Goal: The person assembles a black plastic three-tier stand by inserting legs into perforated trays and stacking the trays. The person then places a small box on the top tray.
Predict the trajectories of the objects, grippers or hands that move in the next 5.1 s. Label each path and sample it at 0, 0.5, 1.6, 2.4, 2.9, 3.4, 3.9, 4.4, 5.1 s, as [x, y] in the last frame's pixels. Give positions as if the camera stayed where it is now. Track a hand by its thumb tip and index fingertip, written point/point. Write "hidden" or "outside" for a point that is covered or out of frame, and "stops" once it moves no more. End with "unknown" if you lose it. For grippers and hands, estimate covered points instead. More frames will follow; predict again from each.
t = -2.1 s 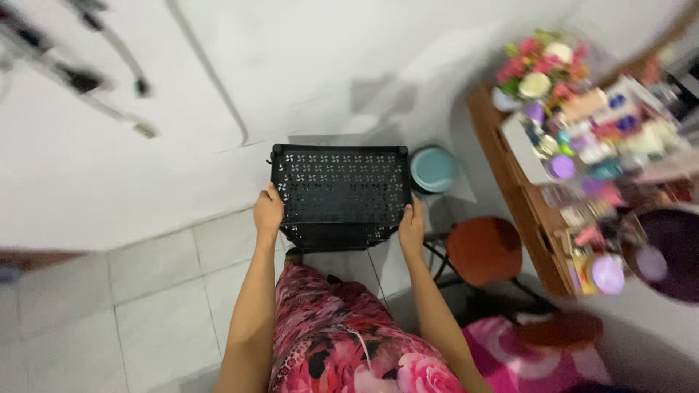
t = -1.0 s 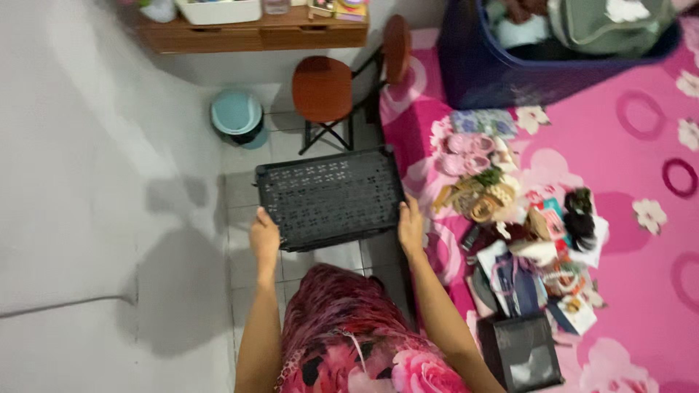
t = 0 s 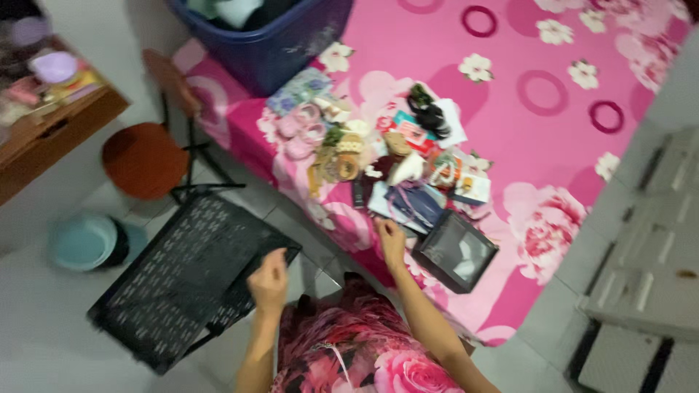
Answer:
black box with window: [455, 252] [458, 248] [288, 215] [134, 292] [96, 305] stops
navy drawstring pouch: [415, 204] [415, 204] [415, 204] [415, 204] [415, 204] [415, 204] [444, 215] [508, 255] [508, 255]
pale blue-white flat pouch: [383, 201] [383, 201] [383, 201] [383, 201] [383, 201] [355, 208] [384, 231] [421, 230] [424, 257]
small cream pouch: [406, 169] [406, 169] [406, 169] [406, 169] [406, 169] [406, 169] [392, 198] [451, 251] [451, 251]
left hand: [279, 255]/[281, 250] [422, 253]/[421, 240] [242, 273]/[228, 266] [86, 353]/[81, 356] [226, 294]/[219, 288] [353, 216]/[346, 200] [376, 227]/[373, 211] [409, 227]/[404, 208] [395, 207]/[401, 199]
right hand: [379, 223]/[377, 225] [493, 249]/[499, 258] [337, 229]/[329, 190] [180, 279]/[152, 256] [257, 245]/[254, 234] [408, 210]/[415, 203] [399, 201]/[394, 187] [447, 189]/[452, 182] [471, 179]/[472, 178]

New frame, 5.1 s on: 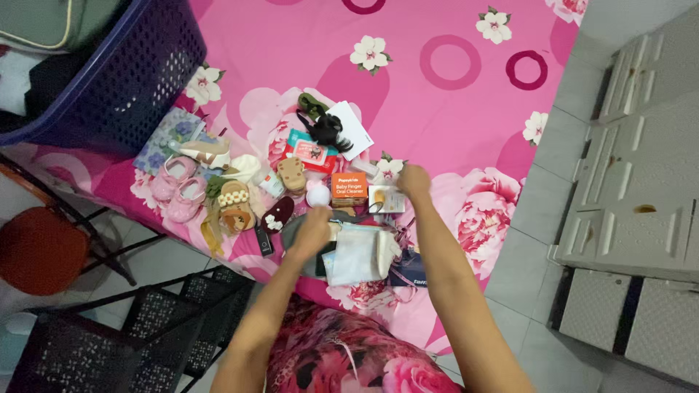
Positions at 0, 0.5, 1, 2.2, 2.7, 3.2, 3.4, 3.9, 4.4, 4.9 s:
orange oral cleaner box: [349, 188] [353, 206] [334, 207] [75, 342] [68, 341] [100, 320] [101, 329] [97, 359] [84, 366] outside
blue and white small box: [386, 200] [385, 215] [399, 210] outside outside outside outside outside outside outside
left hand: [325, 227]/[330, 217] [343, 225]/[342, 194] [327, 236]/[313, 203] [18, 376]/outside [7, 381]/outside [58, 338]/[42, 321] [91, 354]/[65, 330] [87, 388]/[66, 372] [111, 374]/[103, 359] [255, 312]/[246, 299]
right hand: [401, 178]/[403, 177] [381, 212]/[394, 215] [405, 215]/[421, 215] outside outside/[19, 391] [91, 389]/[48, 368] [60, 342]/[23, 311] [55, 359]/[14, 345] [128, 303]/[120, 297] [278, 272]/[268, 276]

